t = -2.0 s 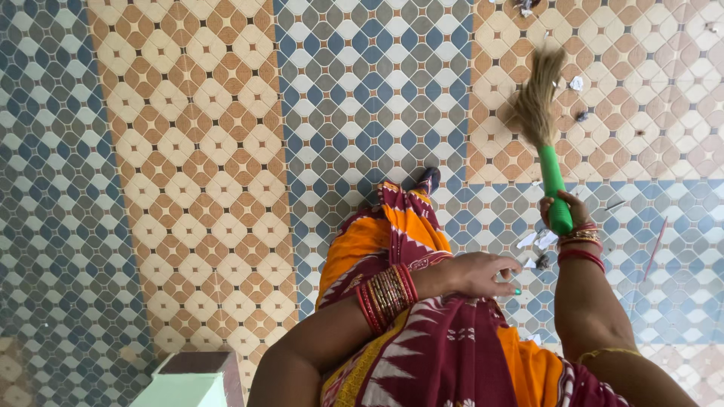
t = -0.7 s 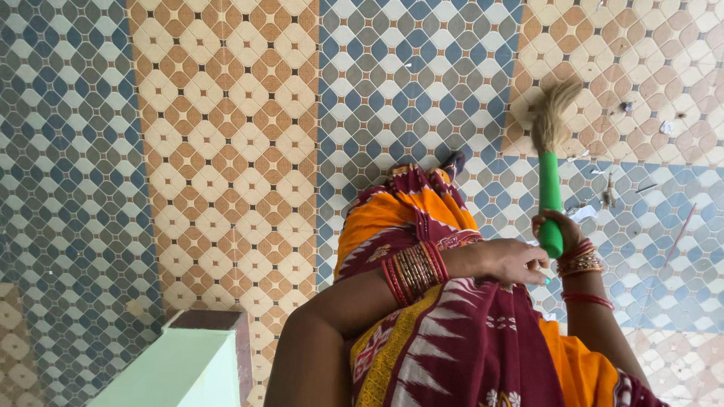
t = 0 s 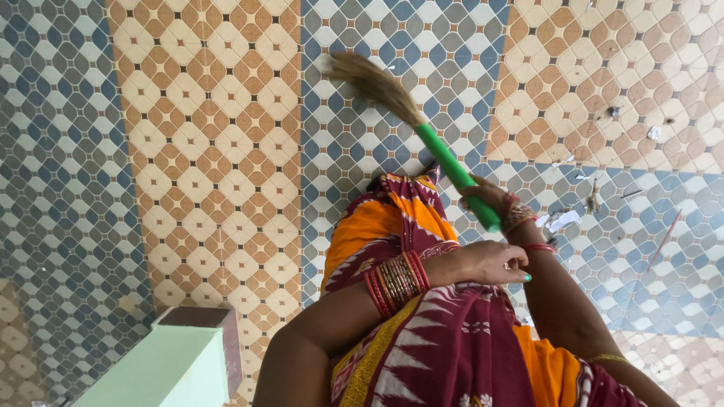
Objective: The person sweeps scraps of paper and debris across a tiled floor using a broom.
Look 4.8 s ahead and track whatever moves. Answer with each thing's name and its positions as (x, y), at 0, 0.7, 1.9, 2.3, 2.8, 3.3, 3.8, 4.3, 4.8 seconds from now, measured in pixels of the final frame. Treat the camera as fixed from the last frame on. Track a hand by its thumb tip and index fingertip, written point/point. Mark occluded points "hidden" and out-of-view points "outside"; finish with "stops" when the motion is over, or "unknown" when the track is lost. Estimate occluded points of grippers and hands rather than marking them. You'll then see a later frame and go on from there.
grass broom with green handle: (421, 128) (513, 107) (564, 105) (608, 17) outside (648, 15) (595, 6) (655, 50) outside
left hand: (523, 280)/(521, 263) (560, 265)/(555, 251) (608, 223)/(598, 213) (629, 168)/(620, 166) (640, 113)/(623, 97) (661, 159)/(652, 151) (675, 170)/(654, 169) (673, 172)/(660, 166) (697, 151)/(677, 142)
right hand: (463, 191)/(458, 179) (516, 200)/(515, 192) (561, 146)/(551, 155) (586, 101)/(578, 110) (527, 36)/(523, 41) (645, 53)/(624, 70) (589, 93)/(582, 97) (644, 98)/(627, 109) (600, 66)/(588, 69)

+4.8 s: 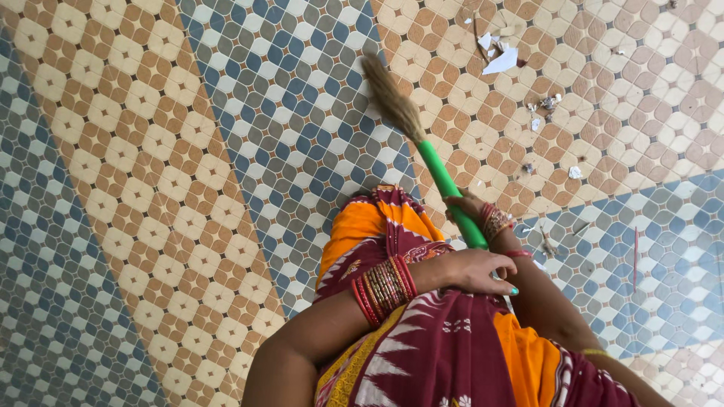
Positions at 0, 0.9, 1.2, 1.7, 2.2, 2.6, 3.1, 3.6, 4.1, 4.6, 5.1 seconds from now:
grass broom with green handle: (424, 145) (447, 81) (365, 66) (479, 46) (432, 29) (419, 7) outside outside outside outside outside
left hand: (511, 293)/(510, 271) (498, 199)/(506, 186) (479, 169)/(479, 155) (462, 148)/(471, 140) (472, 138)/(476, 132) (491, 82)/(495, 79) (526, 40)/(528, 46) (528, 19)/(527, 25) outside (510, 11)/(506, 17) (536, 8)/(533, 15)
right hand: (449, 200)/(445, 198) (457, 164)/(458, 155) (397, 115)/(398, 115) (485, 73)/(479, 90) (445, 108)/(451, 111) (440, 57)/(442, 62) (551, 14)/(541, 33) (513, 17)/(514, 18) (401, 6)/(402, 10) outside (513, 24)/(510, 31)

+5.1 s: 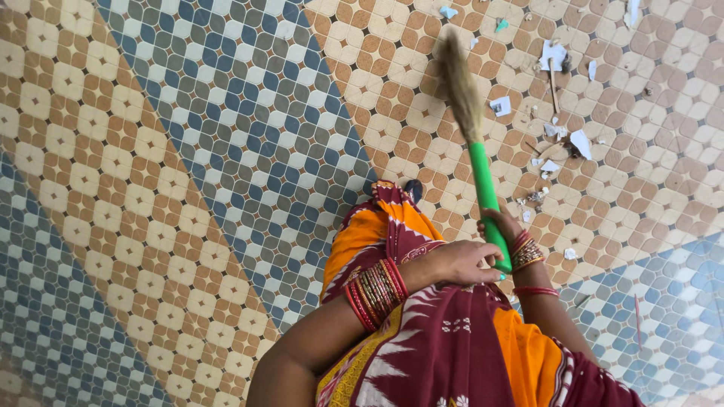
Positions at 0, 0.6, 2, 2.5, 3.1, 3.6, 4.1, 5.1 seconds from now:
grass broom with green handle: (475, 146) (518, 135) (364, 38) (472, 56) (523, 75) (469, 56) (528, 47) outside
left hand: (499, 279)/(498, 259) (498, 262)/(497, 241) (402, 149)/(409, 144) (462, 165)/(462, 165) (509, 183)/(504, 176) (513, 181)/(506, 173) (515, 178)/(509, 168) (544, 94)/(542, 88)
right hand: (485, 210)/(484, 207) (509, 186)/(507, 190) (392, 79)/(393, 92) (491, 91)/(482, 109) (512, 150)/(515, 143) (494, 108)/(492, 110) (506, 114)/(513, 108) (475, 70)/(478, 68)

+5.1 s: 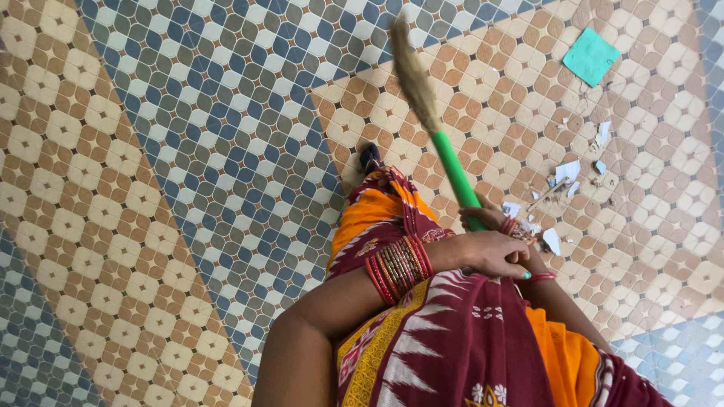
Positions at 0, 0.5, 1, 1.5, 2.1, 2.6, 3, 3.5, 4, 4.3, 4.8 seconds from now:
grass broom with green handle: (438, 133) (454, 92) (475, 59) (372, 44) outside outside outside outside outside outside outside
left hand: (522, 275)/(521, 258) (502, 205)/(504, 192) (495, 180)/(499, 174) (502, 121)/(499, 109) (535, 91)/(532, 83) (559, 97)/(555, 90) (568, 86)/(562, 82) (575, 54)/(571, 52) outside outside outside
right hand: (466, 217)/(468, 208) (478, 138)/(473, 149) (483, 130)/(483, 129) (412, 82)/(407, 73) (534, 19)/(522, 38) (476, 65)/(473, 66) (515, 37)/(511, 50) (530, 18)/(528, 23) outside outside outside

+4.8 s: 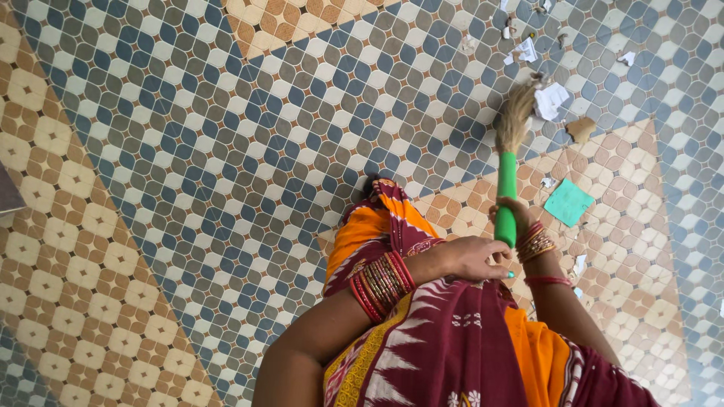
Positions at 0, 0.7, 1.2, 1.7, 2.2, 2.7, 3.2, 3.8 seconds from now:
grass broom with green handle: (507, 156) (465, 135) (451, 110) (396, 78) (530, 87) (432, 85) (480, 55) (435, 22)
left hand: (505, 275)/(504, 259) (503, 262)/(504, 244) (521, 238)/(520, 223) (525, 174)/(517, 160) (518, 195)/(512, 181) (523, 210)/(522, 194) (545, 175)/(543, 167) (689, 116)/(715, 118)
right hand: (499, 195)/(497, 200) (484, 177)/(478, 185) (475, 190)/(474, 176) (435, 119)/(429, 115) (536, 121)/(526, 134) (466, 157)/(462, 145) (501, 104)/(498, 112) (469, 68)/(465, 66)

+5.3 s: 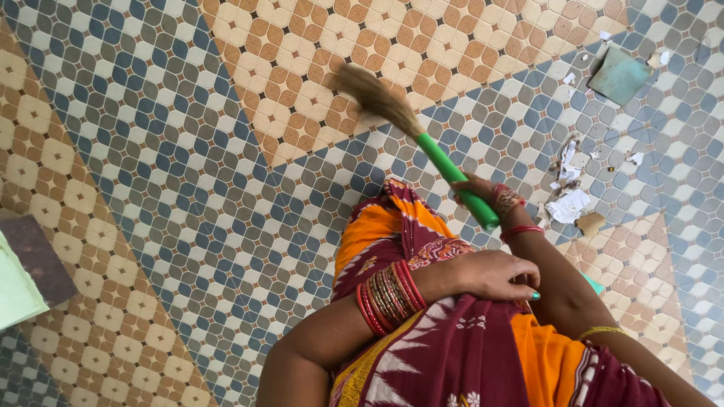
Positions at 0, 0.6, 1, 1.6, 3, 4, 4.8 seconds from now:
grass broom with green handle: (422, 138) (505, 137) (488, 118) (651, 154) (581, 96) (660, 40) (648, 10)
grey-green square card: (619, 76) (619, 76) (619, 76) (659, 88) (707, 100) stops
left hand: (531, 298)/(528, 287) (560, 307)/(564, 293) (613, 289)/(613, 271) (642, 277)/(635, 263) (679, 260)/(665, 251) (721, 151)/(710, 150) outside/(720, 94)
right hand: (451, 186)/(450, 184) (497, 208)/(500, 203) (509, 173)/(506, 159) (639, 174)/(624, 182) (575, 181)/(571, 167) (630, 108)/(626, 109) (651, 49)/(636, 64)

